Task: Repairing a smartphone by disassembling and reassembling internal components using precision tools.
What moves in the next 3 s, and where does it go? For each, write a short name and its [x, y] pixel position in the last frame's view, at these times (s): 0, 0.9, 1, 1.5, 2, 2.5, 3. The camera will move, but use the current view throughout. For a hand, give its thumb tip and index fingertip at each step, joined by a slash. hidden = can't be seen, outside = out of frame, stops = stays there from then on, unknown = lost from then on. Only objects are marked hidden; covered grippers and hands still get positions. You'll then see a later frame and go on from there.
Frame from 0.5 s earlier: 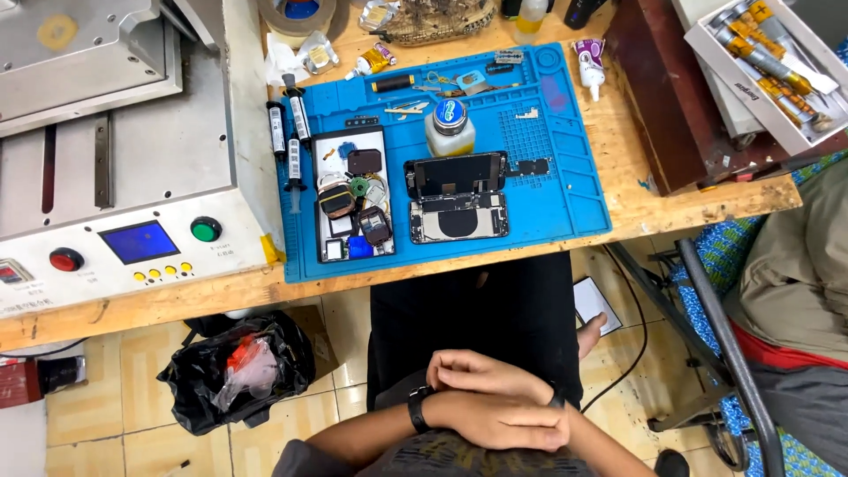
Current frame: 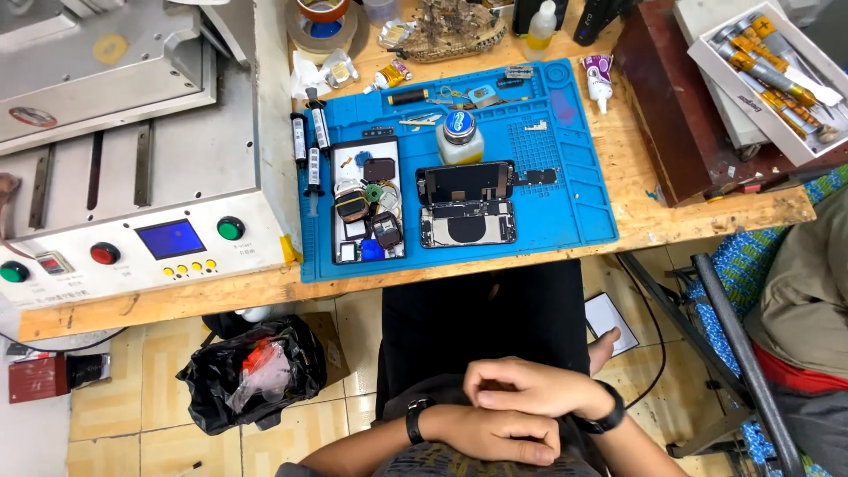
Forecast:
left hand: [547, 459]/[548, 467] [541, 468]/[546, 471] [542, 469]/[547, 474] [537, 465]/[543, 471] [539, 462]/[544, 465] [534, 466]/[533, 459] [403, 370]/[420, 368]
right hand: [476, 397]/[480, 406] [472, 392]/[473, 403] [463, 392]/[463, 404] [480, 395]/[493, 404] [470, 388]/[474, 397] [463, 378]/[462, 396] [479, 375]/[480, 386]

